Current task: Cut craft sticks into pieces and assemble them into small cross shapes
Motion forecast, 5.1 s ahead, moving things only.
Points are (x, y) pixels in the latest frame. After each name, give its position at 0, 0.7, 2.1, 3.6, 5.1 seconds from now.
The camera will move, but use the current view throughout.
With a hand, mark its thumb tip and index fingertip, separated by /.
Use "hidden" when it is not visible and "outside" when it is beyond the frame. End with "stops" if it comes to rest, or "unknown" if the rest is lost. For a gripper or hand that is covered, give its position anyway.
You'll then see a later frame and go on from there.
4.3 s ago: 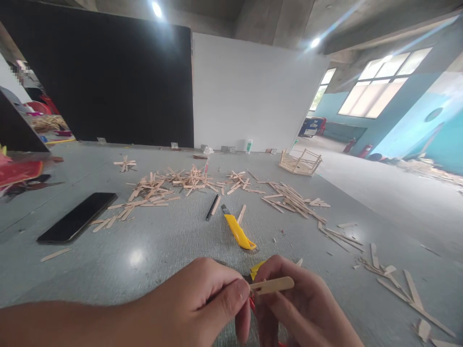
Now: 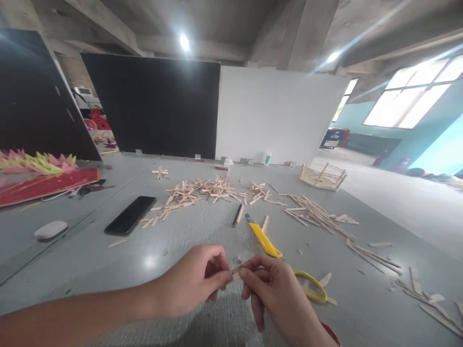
slotted craft stick: (237, 269) (247, 264) (245, 273) (246, 298) (246, 272)
notched craft stick: hidden (233, 271) (237, 260) (225, 301) (234, 273)
left hand: (236, 275)/(226, 281) (231, 267)/(230, 284) (226, 257)/(228, 263) (233, 292)/(236, 296) (227, 272)/(236, 274)
right hand: (235, 262)/(240, 281) (247, 264)/(251, 279) (256, 255)/(256, 266) (243, 278)/(242, 286) (251, 268)/(261, 286)

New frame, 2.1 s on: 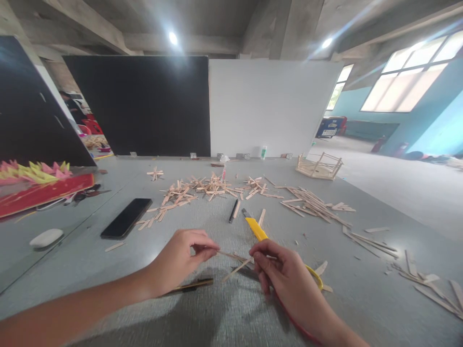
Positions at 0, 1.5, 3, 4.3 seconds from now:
slotted craft stick: (239, 268) (241, 293) (241, 267) (247, 261)
notched craft stick: (231, 255) (220, 297) (228, 268) (229, 253)
left hand: (220, 253)/(223, 259) (227, 288)/(230, 291) (221, 268)/(229, 270) (208, 252)/(218, 255)
right hand: (249, 249)/(251, 261) (238, 273)/(237, 281) (246, 263)/(256, 280) (258, 250)/(266, 268)

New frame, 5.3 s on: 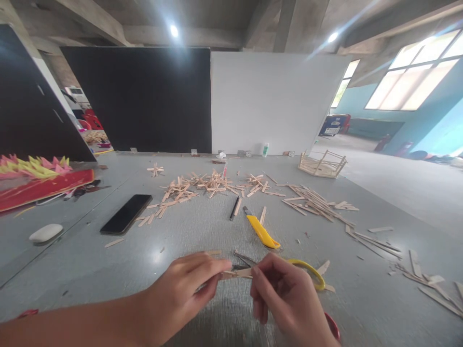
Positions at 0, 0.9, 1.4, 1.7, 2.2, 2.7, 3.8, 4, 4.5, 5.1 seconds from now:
slotted craft stick: (243, 273) (232, 280) (226, 274) (230, 270) (234, 262) (232, 267) (232, 261) (233, 261) (231, 263) (240, 278)
notched craft stick: (227, 276) (230, 273) (224, 264) (222, 261) (211, 249) (206, 250) (215, 253) (215, 252) (213, 251) (220, 260)
left hand: (216, 275)/(233, 276) (231, 279)/(230, 283) (232, 290)/(229, 271) (231, 282)/(224, 275) (219, 261)/(210, 264) (218, 251)/(211, 261) (220, 272)/(214, 276) (219, 270)/(215, 275) (214, 266)/(218, 250) (218, 270)/(222, 276)
right hand: (249, 263)/(257, 287) (251, 275)/(241, 255) (242, 278)/(235, 289) (236, 270)/(240, 288) (254, 263)/(242, 262) (247, 267)/(236, 269) (247, 260)/(242, 262) (249, 263)/(241, 262) (249, 264)/(243, 263) (273, 251)/(240, 253)

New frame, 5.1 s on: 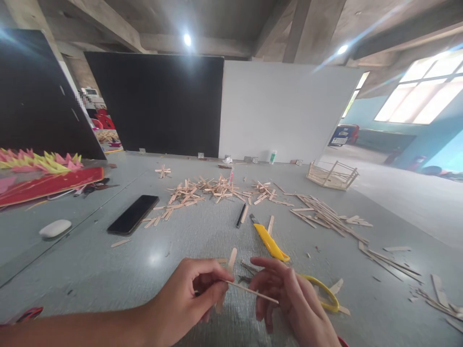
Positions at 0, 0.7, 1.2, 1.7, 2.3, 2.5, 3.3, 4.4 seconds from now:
slotted craft stick: (250, 291) (255, 307) (224, 243) (229, 255) (227, 252) (226, 253) (224, 274) (226, 278)
notched craft stick: (229, 270) (232, 284) (240, 273) (242, 271) (244, 269) (245, 268) (232, 281) (229, 285)
left hand: (227, 281)/(230, 287) (231, 305)/(233, 310) (211, 253)/(215, 265) (212, 253)/(212, 263) (214, 260)/(211, 272) (221, 269)/(215, 279) (236, 292)/(230, 289) (231, 284)/(233, 283)
right hand: (287, 266)/(250, 264) (220, 338)/(233, 300) (254, 277)/(252, 281) (258, 271)/(256, 280) (261, 270)/(258, 279) (264, 267)/(259, 276) (258, 282)/(249, 292) (258, 288)/(246, 292)

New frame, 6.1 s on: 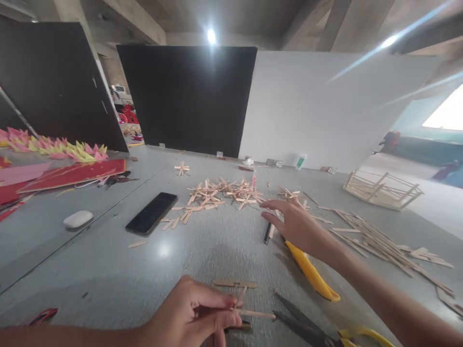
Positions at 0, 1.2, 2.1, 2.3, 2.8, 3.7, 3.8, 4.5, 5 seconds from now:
slotted craft stick: (241, 299) (226, 272) (231, 281) (231, 283) (230, 276) (222, 272) (223, 272) (222, 277) (227, 280)
notched craft stick: (250, 313) (238, 280) (243, 294) (242, 294) (241, 290) (221, 279) (219, 278) (217, 282) (229, 292)
notched craft stick: (236, 283) hidden (236, 266) (233, 275) (222, 284) (211, 286) (211, 286) (209, 292) (214, 290)
left hand: (241, 310)/(241, 328) (234, 278)/(233, 308) (236, 293)/(232, 318) (234, 292)/(230, 318) (230, 284)/(226, 276) (221, 291)/(217, 286) (215, 294)/(218, 282) (222, 292)/(217, 284) (227, 311)/(212, 279)

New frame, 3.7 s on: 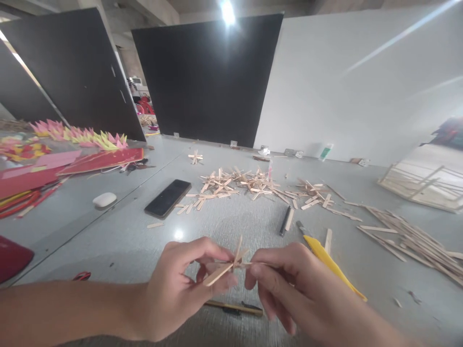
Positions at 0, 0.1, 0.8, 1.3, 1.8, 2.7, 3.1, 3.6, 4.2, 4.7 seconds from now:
slotted craft stick: (237, 258) (237, 258) (236, 263) (242, 266) (245, 277) (231, 243) (241, 241) (243, 262) (247, 261) (244, 266)
notched craft stick: (235, 265) (233, 264) (231, 267) (243, 279) (248, 298) (240, 254) (242, 249) (238, 264) (231, 262) (233, 263)
notched craft stick: (225, 270) (225, 270) (223, 276) (228, 274) (236, 293) (226, 247) (236, 256) (242, 280) (243, 281) (243, 273)
left hand: (236, 276)/(231, 271) (229, 278)/(232, 267) (236, 277)/(231, 269) (240, 296)/(225, 264) (241, 288)/(230, 268) (235, 256)/(230, 259) (231, 254)/(234, 249) (239, 268)/(249, 260) (245, 282)/(253, 260) (239, 260)/(224, 265)
right hand: (248, 266)/(259, 304) (247, 266)/(259, 304) (246, 266)/(247, 295) (243, 264)/(239, 272) (247, 264)/(247, 273) (250, 267)/(243, 270) (254, 258)/(264, 284) (253, 271)/(270, 305) (245, 271)/(241, 303) (244, 262)/(253, 292)

